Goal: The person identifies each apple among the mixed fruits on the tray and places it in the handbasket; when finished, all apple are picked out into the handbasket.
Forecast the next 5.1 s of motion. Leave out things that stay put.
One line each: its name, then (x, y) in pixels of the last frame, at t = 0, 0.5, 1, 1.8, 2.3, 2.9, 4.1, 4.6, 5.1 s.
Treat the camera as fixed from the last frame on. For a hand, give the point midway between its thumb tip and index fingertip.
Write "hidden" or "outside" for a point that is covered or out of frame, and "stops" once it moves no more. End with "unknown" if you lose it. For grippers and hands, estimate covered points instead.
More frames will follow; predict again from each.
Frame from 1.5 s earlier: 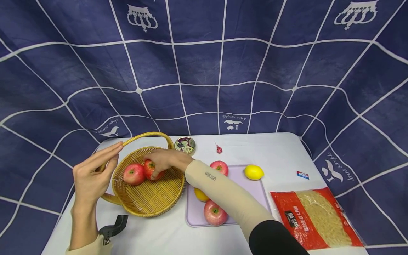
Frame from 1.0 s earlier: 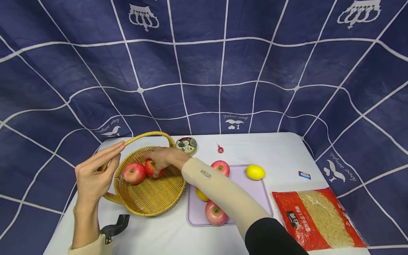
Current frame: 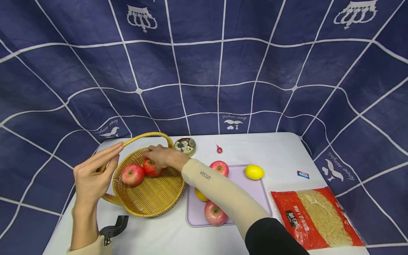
right hand: (146, 169) (145, 163) (142, 167) (140, 170) (139, 176) (156, 190) (194, 166) (208, 170) (213, 175)

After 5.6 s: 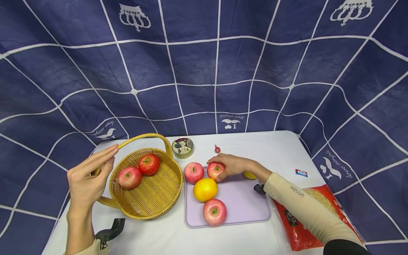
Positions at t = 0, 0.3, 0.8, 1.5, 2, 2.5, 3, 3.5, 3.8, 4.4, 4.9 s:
pink-red apple: (217, 171) (216, 171) (216, 171) (217, 170) (217, 169) (216, 167) (216, 167) (212, 167) (209, 168) (200, 170) (187, 172)
right hand: (210, 175) (209, 174) (209, 174) (210, 174) (209, 172) (208, 170) (208, 169) (204, 169) (200, 170) (191, 172) (177, 175)

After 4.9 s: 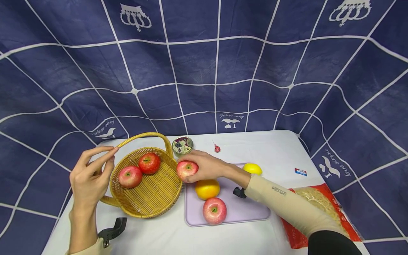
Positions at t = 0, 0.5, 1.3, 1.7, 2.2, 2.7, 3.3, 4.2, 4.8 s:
pink-red apple: (187, 171) (176, 173) (159, 183) (157, 188) (153, 190) (152, 191) (146, 196) (136, 197) (136, 197)
right hand: (178, 173) (165, 176) (149, 188) (146, 194) (142, 197) (142, 198) (138, 198) (129, 197) (128, 199)

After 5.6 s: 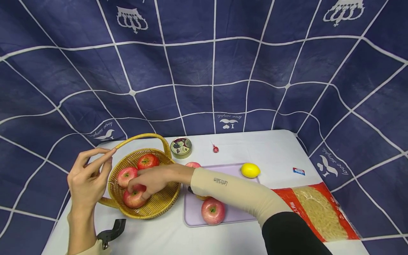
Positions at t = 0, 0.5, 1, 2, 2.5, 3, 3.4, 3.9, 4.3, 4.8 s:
right hand: (131, 200) (145, 202) (175, 205) (206, 216) (207, 219) (206, 221) (206, 221) (206, 221) (205, 222) (204, 224)

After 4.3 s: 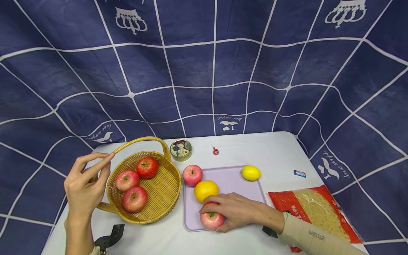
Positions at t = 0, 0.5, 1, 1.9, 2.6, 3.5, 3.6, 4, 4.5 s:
pink-red apple: (212, 217) (210, 218) (211, 219) (206, 218) (200, 214) (192, 209) (191, 208) (187, 205) (179, 201)
right hand: (206, 226) (204, 229) (205, 230) (199, 226) (193, 221) (184, 216) (183, 215) (180, 211) (171, 208)

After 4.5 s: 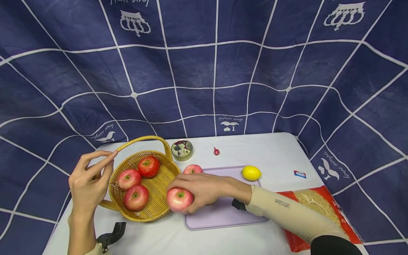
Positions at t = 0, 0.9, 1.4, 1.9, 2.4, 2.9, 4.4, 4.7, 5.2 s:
pink-red apple: (180, 199) (166, 197) (162, 193) (161, 193) (159, 194) (160, 194) (157, 203) stops
right hand: (172, 205) (157, 202) (154, 197) (154, 200) (151, 201) (152, 198) (148, 207) (148, 202) (160, 187)

